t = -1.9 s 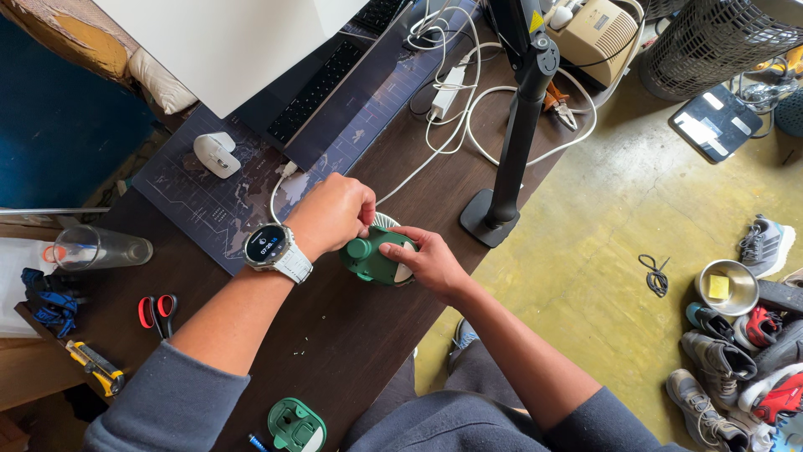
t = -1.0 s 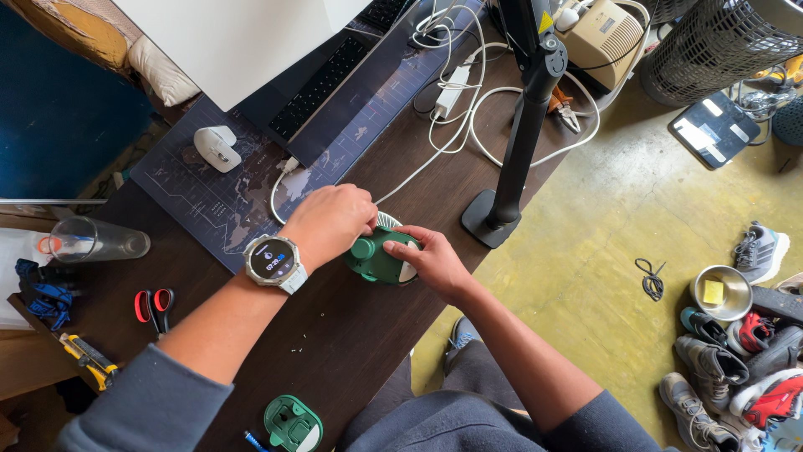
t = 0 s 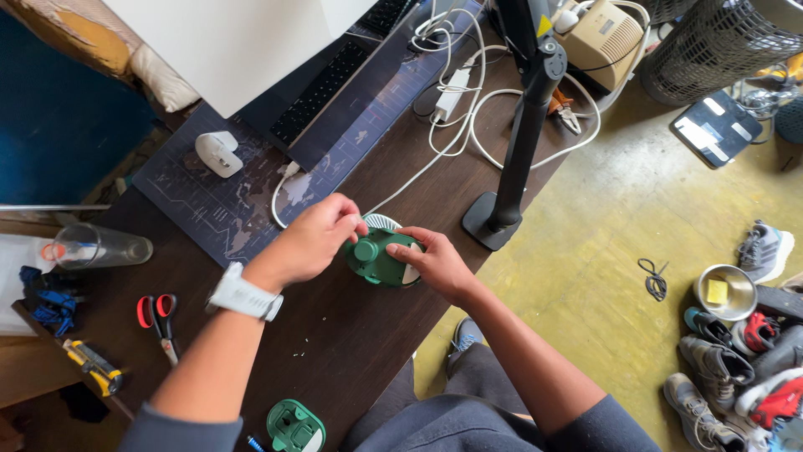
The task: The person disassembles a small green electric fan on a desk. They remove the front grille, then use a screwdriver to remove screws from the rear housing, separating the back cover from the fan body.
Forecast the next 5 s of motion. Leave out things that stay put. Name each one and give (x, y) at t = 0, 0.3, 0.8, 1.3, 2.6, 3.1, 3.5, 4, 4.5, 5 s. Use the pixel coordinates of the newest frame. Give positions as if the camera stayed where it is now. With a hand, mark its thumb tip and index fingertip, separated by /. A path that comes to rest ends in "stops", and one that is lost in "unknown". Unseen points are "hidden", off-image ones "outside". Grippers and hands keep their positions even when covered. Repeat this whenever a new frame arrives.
small orange-handled screwdriver: hidden hidden hidden (253, 303) (253, 303) (253, 303) (253, 303) (253, 303) (223, 304) (302, 228)
left hand: (355, 220)/(356, 224) (360, 228)/(356, 228) (362, 223)/(362, 221) (358, 228)/(359, 226) (354, 220)/(357, 226) (356, 225)/(357, 225) (356, 226)/(357, 225) (218, 238)/(219, 238) (233, 317)/(220, 310) (313, 228)/(301, 211)
right hand: (390, 247)/(388, 238) (386, 246)/(384, 236) (389, 238)/(384, 236) (383, 239)/(378, 236) (382, 236)/(378, 233) (379, 236)/(377, 235) (372, 236)/(376, 236) (390, 229)/(391, 230) (380, 235)/(381, 235) (373, 235)/(375, 236)

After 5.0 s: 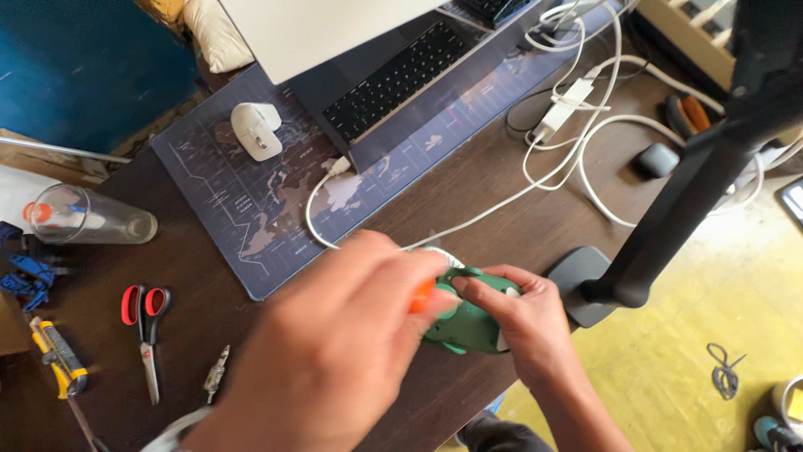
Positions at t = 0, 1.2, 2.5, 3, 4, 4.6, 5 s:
small green electric fan: (467, 308) (470, 305) (463, 326) (473, 325) (462, 321) (458, 330) (468, 328)
small orange-handled screwdriver: (422, 296) (455, 266) hidden hidden hidden hidden hidden
left hand: (440, 300)/(426, 266) (467, 281)/(456, 271) (479, 300)/(477, 289) (448, 307)/(435, 304) (433, 300)/(414, 291) (470, 313)/(474, 298) (467, 318)/(464, 304)
right hand: (468, 285)/(463, 283) (470, 280)/(467, 278) (463, 294)/(468, 287) (469, 293)/(472, 282) (454, 304)/(463, 293) (460, 301)/(463, 285) (467, 297)/(468, 281)

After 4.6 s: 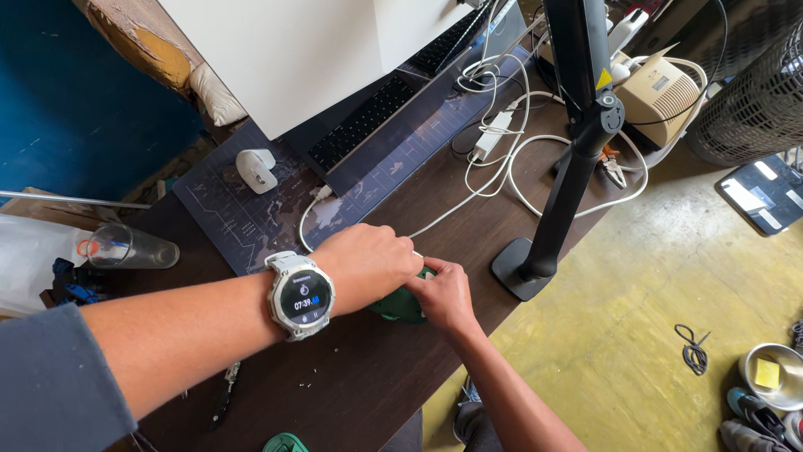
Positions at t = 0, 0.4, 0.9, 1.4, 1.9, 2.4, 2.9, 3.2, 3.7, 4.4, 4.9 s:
small green electric fan: (403, 296) (410, 295) (406, 286) (403, 290) (400, 284) (403, 283) (414, 269) (406, 269) (395, 275) (401, 278) (407, 276)
small orange-handled screwdriver: hidden hidden hidden hidden hidden (262, 349) (300, 355) (308, 343) (311, 325) (358, 311) hidden
tiny silver screw: hidden hidden hidden hidden hidden hidden (304, 356) hidden hidden hidden (383, 276)
left hand: (395, 274)/(399, 265) (396, 280)/(394, 271) (389, 273)/(384, 266) (386, 279)/(380, 276) (372, 267)/(370, 265) (283, 352)/(285, 353) (302, 362)/(301, 363) (311, 349)/(310, 354) (327, 327)/(330, 328) (375, 294)/(375, 294) (380, 284)/(377, 277)
right hand: (399, 274)/(406, 265) (405, 270)/(410, 262) (401, 272)/(411, 265) (402, 270)/(411, 263) (401, 268)/(407, 265) (414, 268)/(414, 264) (434, 248)/(434, 246) (423, 249)/(424, 246) (406, 259)/(405, 255) (410, 260)/(410, 256) (417, 258)/(417, 256)

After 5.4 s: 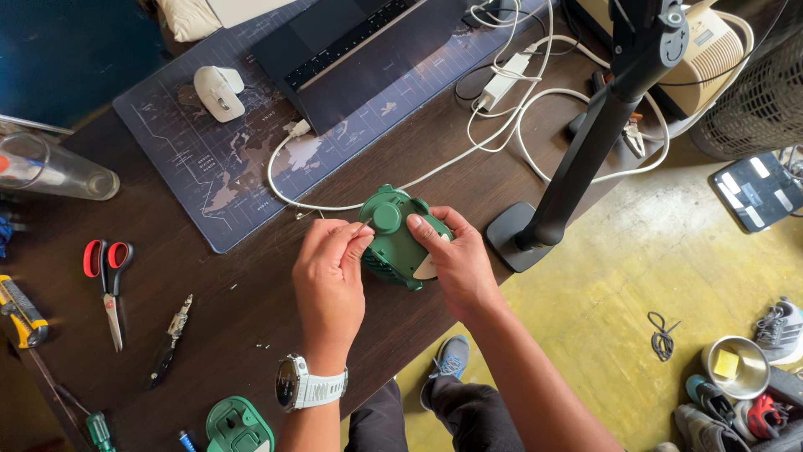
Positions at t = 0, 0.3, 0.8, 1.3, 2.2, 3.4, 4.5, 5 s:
small orange-handled screwdriver: hidden hidden (337, 254) (333, 236) (341, 230) (381, 239) (377, 240) hidden
left hand: (369, 233)/(365, 227) (372, 234)/(367, 226) (371, 233)/(366, 229) (365, 231)/(362, 225) (364, 233)/(365, 223) (373, 253)/(361, 251) (373, 247)/(353, 255) (373, 248)/(366, 255)

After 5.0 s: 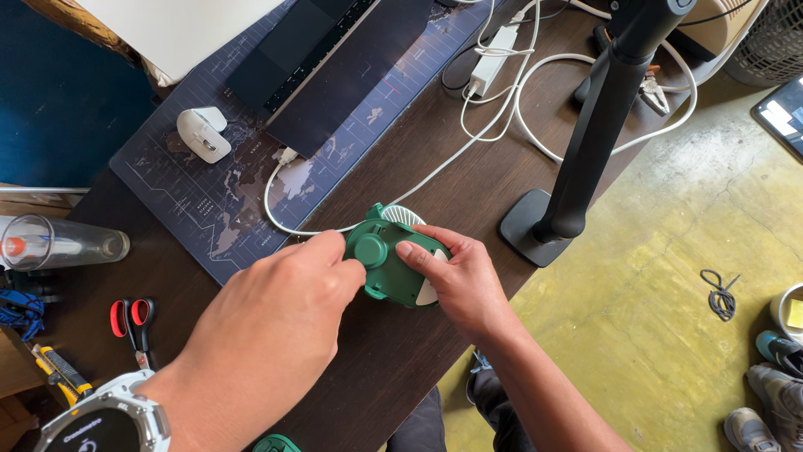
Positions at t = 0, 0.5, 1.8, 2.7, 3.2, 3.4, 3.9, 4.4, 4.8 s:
small green electric fan: (391, 256) (394, 257) (409, 266) (404, 271) (397, 263) stops
left hand: (347, 289)/(342, 297) (364, 290)/(352, 286) (369, 299)/(372, 288) (361, 297)/(365, 283) (356, 289)/(339, 293) (350, 293)/(344, 287) (344, 280)/(339, 274) (337, 289)/(333, 285) (351, 304)/(341, 303)
right hand: (402, 244)/(397, 232) (402, 248)/(399, 232) (400, 259)/(394, 242) (398, 260)/(392, 241) (400, 256)/(396, 237) (395, 250)/(391, 232) stops

